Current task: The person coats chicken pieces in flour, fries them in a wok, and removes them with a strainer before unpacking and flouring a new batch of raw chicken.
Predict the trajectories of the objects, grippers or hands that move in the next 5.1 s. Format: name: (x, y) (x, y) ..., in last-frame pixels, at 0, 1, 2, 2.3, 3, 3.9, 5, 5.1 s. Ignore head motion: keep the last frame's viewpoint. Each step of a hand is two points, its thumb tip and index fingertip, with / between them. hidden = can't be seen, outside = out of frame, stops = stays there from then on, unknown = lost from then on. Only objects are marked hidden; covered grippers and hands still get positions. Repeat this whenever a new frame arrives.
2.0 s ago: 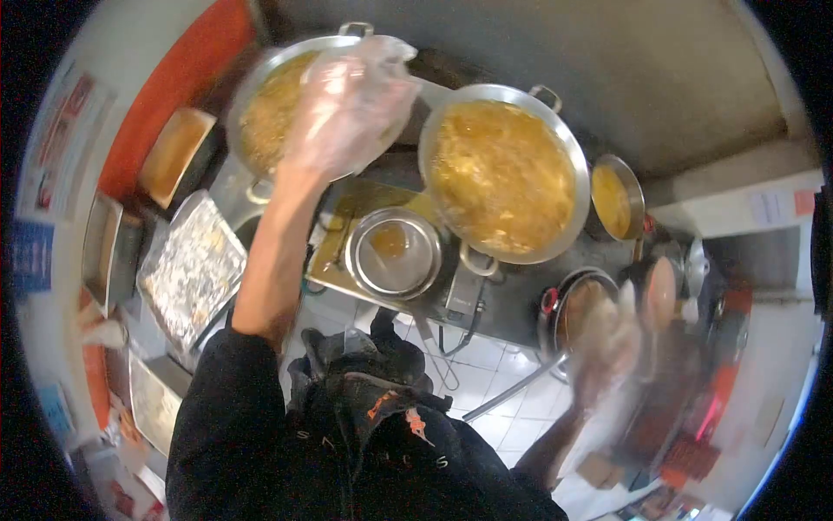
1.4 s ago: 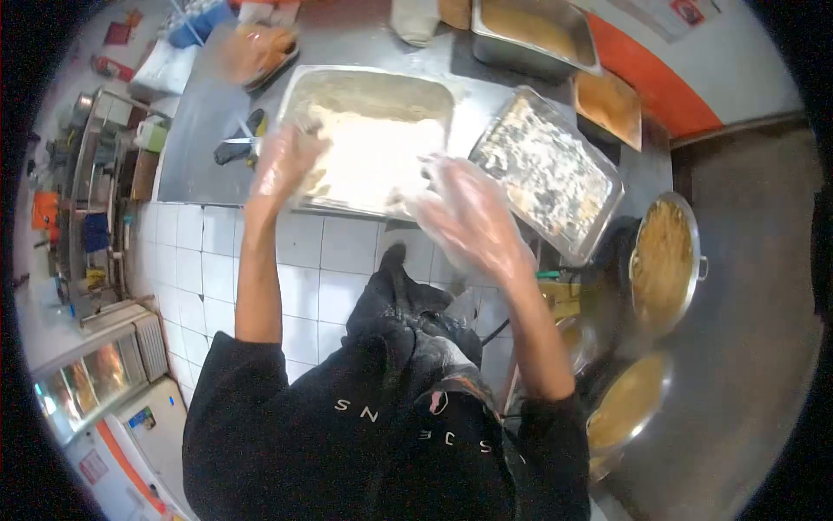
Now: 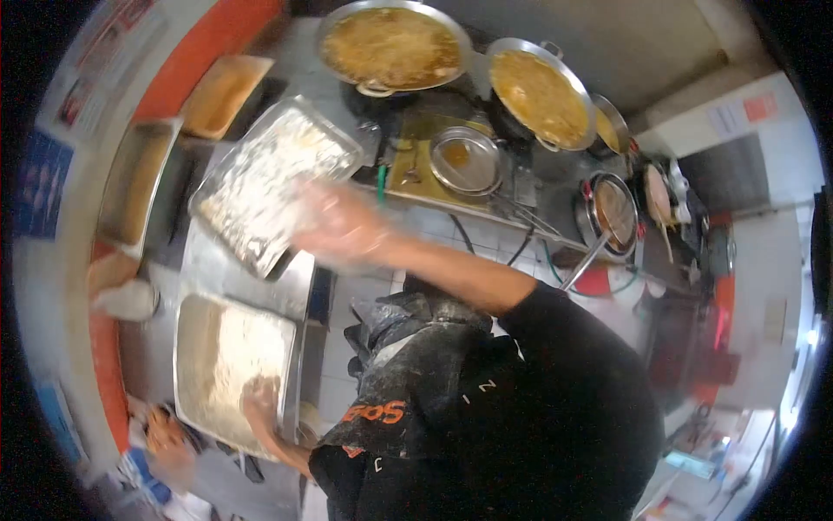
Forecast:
fine mesh strainer with wire loop handle: (467, 163) (467, 163) (467, 163) (467, 163) (467, 163) (467, 163) (490, 141) (497, 144)
left hand: (274, 383)/(262, 380) (236, 348)/(226, 351) (234, 332)/(226, 339) (229, 339)/(221, 344) (236, 330)/(229, 335) (246, 317)/(237, 325) (242, 324)/(228, 325) (245, 307)/(232, 312)
right hand: (302, 241)/(299, 198) (595, 132)/(595, 134) (512, 214)/(513, 220) (512, 214)/(512, 219) (512, 213)/(516, 217) (511, 212)/(514, 215) (533, 233)/(525, 222) (534, 237)/(525, 228)

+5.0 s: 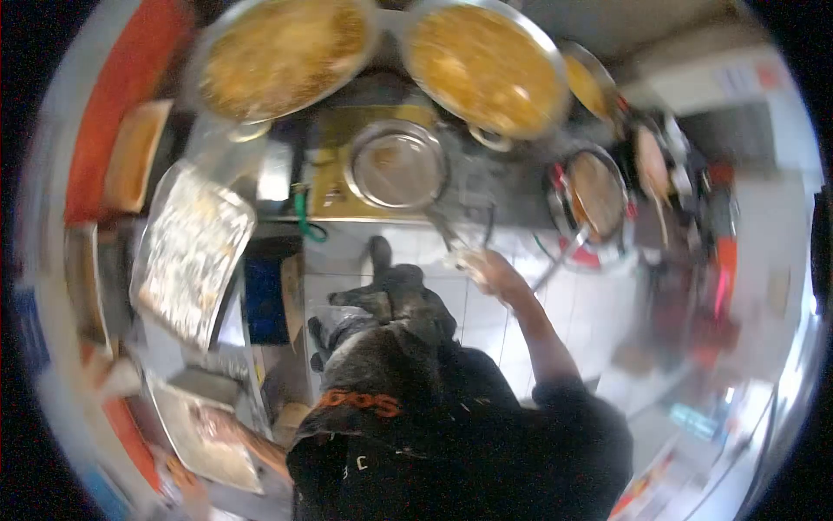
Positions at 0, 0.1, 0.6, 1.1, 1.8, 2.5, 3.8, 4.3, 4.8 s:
fine mesh strainer with wire loop handle: (397, 168) (405, 172) (358, 104) (337, 3) (269, 73) (283, 52) (302, 66) (300, 61) (304, 73)
large wire skimmer with thick steel handle: (595, 195) (595, 195) (595, 195) (595, 195) (595, 195) (595, 195) (595, 195) (604, 199) (660, 155)
batch of fried chicken pieces: (282, 57) (282, 57) (282, 57) (282, 57) (271, 56) (262, 58) (286, 51) (277, 47) (288, 56)
left hand: (200, 404)/(191, 405) (194, 401)/(187, 403) (185, 355)/(175, 359) (197, 406)/(189, 414) (199, 407)/(196, 412) (283, 255)/(289, 256) (356, 88)/(374, 85) (337, 88)/(346, 74) (308, 102)/(319, 108)
right hand: (470, 274)/(462, 258) (469, 282)/(461, 267) (465, 272)/(445, 265) (374, 65)/(382, 67) (284, 103)/(278, 110) (312, 83)/(310, 94) (476, 141)/(484, 147) (561, 266)/(572, 269) (601, 264)/(593, 260)

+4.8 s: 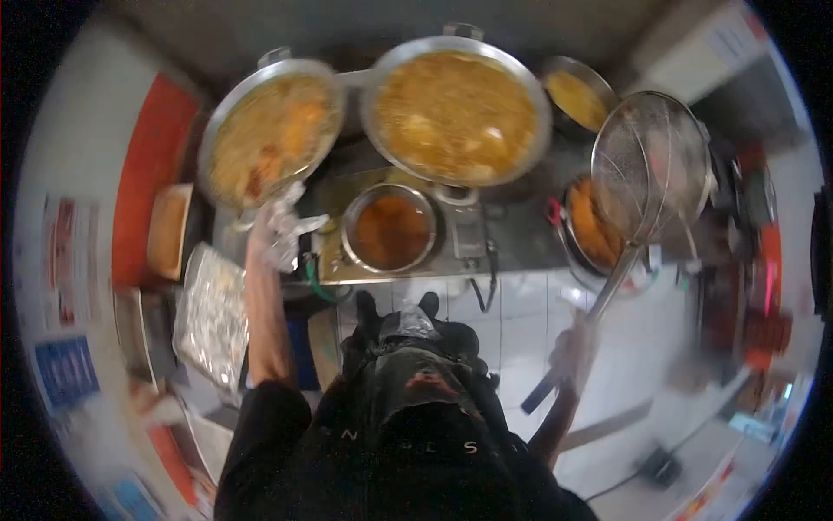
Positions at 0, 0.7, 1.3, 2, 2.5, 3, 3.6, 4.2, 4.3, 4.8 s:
fine mesh strainer with wire loop handle: (284, 163) (234, 169) (194, 185) (231, 140) (222, 113) (139, 136) (167, 156) (178, 171) (174, 175) (172, 167)
large wire skimmer with thick steel handle: (649, 169) (282, 62) (274, 130) (263, 136) (257, 145) (257, 145) (258, 147) (246, 152) (245, 154) (238, 154)
batch of fried chicken pieces: (277, 141) (220, 158) (195, 176) (206, 160) (202, 160) (211, 161) (198, 169) stops
left hand: (274, 201)/(282, 206) (245, 220)/(252, 219) (202, 214)/(207, 216) (269, 197)/(264, 175) (239, 176)/(252, 170) (157, 215)/(173, 214) (179, 228)/(182, 227) (214, 237)/(220, 240) (218, 241)/(224, 247) (200, 241)/(222, 255)
right hand: (576, 316)/(573, 311) (306, 142)/(318, 132) (278, 200)/(283, 195) (286, 204)/(290, 204) (280, 185)/(280, 182) (284, 197)/(287, 200) (283, 202)/(285, 207) (249, 235)/(255, 237) (247, 237)/(252, 239) (242, 237)/(246, 241)

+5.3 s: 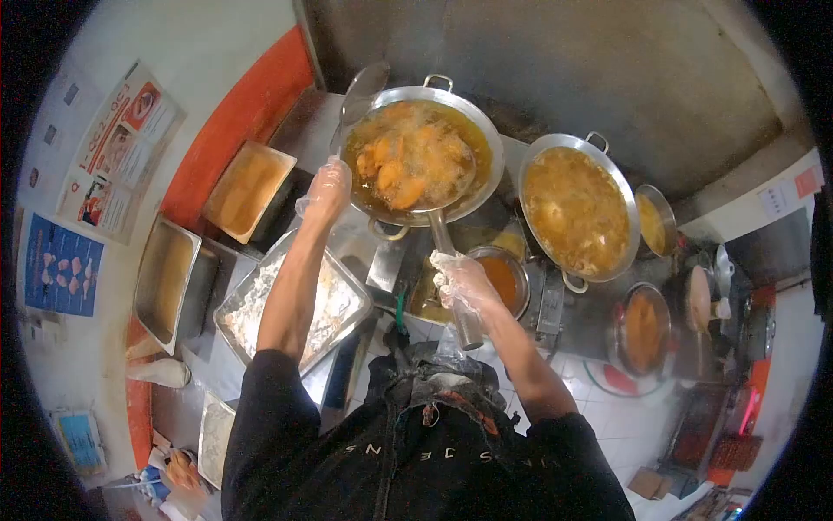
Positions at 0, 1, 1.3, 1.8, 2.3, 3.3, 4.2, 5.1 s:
fine mesh strainer with wire loop handle: (363, 94) (358, 111) (359, 125) (354, 115) (342, 152) (393, 134) (395, 144) (396, 164)
large wire skimmer with thick steel handle: (427, 169) (411, 160) (412, 159) (418, 161) (414, 152) (421, 94) (428, 109) (422, 126)
batch of fried chicken pieces: (409, 159) (401, 149) (409, 155) (414, 155) (409, 148) (414, 88) (420, 104) (417, 121)
left hand: (341, 172)/(340, 175) (330, 195)/(326, 196) (334, 217)/(332, 212) (333, 221)/(333, 221) (342, 240)/(348, 245) (368, 206)/(377, 212) (371, 213)/(379, 218) (378, 226)/(385, 234)
right hand: (438, 259)/(436, 261) (429, 268)/(419, 273) (435, 285)/(424, 285) (442, 290)/(432, 292) (440, 280)/(429, 280) (456, 272)/(443, 270) (454, 280)/(445, 275) (448, 285)/(444, 278)

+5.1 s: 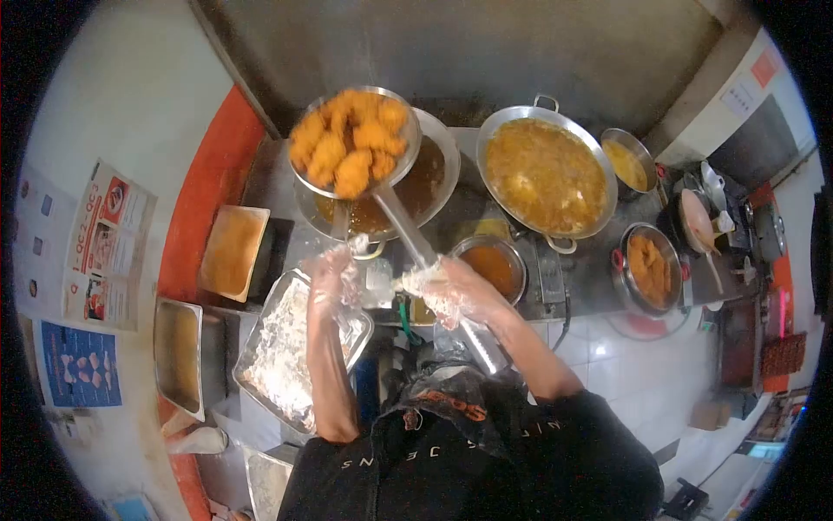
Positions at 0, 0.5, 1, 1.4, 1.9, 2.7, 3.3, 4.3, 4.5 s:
fine mesh strainer with wire loop handle: (344, 185) (336, 144) (369, 211) (344, 148) (360, 226) (350, 226) (621, 239) (669, 217) (673, 217)
large wire skimmer with thick steel handle: (355, 143) (352, 96) (406, 174) (392, 93) (406, 186) (402, 187) (661, 209) (701, 269) (702, 262)
batch of fried chicken pieces: (349, 141) (336, 92) (372, 169) (339, 81) (367, 173) (367, 174) (597, 166) (675, 264) (674, 262)
left hand: (344, 245)/(354, 252) (324, 219)/(336, 218) (350, 255)/(354, 258) (339, 226)/(347, 229) (344, 261)/(350, 264) (338, 265)/(342, 261) (605, 290)/(601, 291) (648, 285)/(645, 288) (654, 283)/(648, 284)
right hand: (423, 281)/(420, 275) (421, 265)/(418, 257) (432, 300)/(438, 314) (431, 277)/(429, 272) (425, 315)/(431, 324) (421, 318)/(424, 328) (634, 352)/(618, 349) (689, 337)/(685, 340) (697, 335)/(696, 332)

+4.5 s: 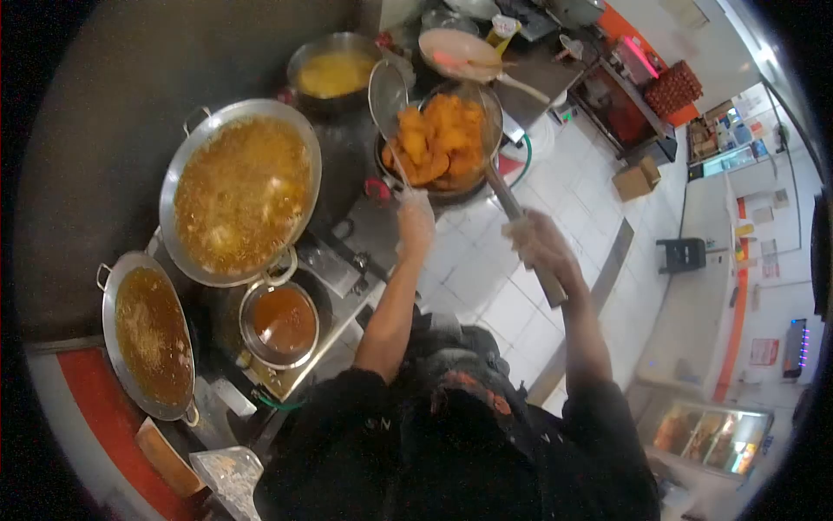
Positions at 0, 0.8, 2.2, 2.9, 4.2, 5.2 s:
fine mesh strainer with wire loop handle: (388, 100) (387, 107) (410, 95) (394, 130) (106, 434) (122, 422)
large wire skimmer with thick steel handle: (456, 130) (448, 131) (510, 109) (536, 129) (142, 154) (130, 403)
left hand: (420, 194)/(420, 196) (426, 194)/(424, 193) (430, 189)/(430, 192) (422, 232)/(430, 234) (214, 497)/(216, 483) (175, 452)/(184, 445)
right hand: (516, 231)/(516, 221) (522, 223)/(519, 219) (559, 227)/(573, 211) (570, 239)/(558, 235) (285, 257)/(284, 222) (197, 429)/(205, 432)

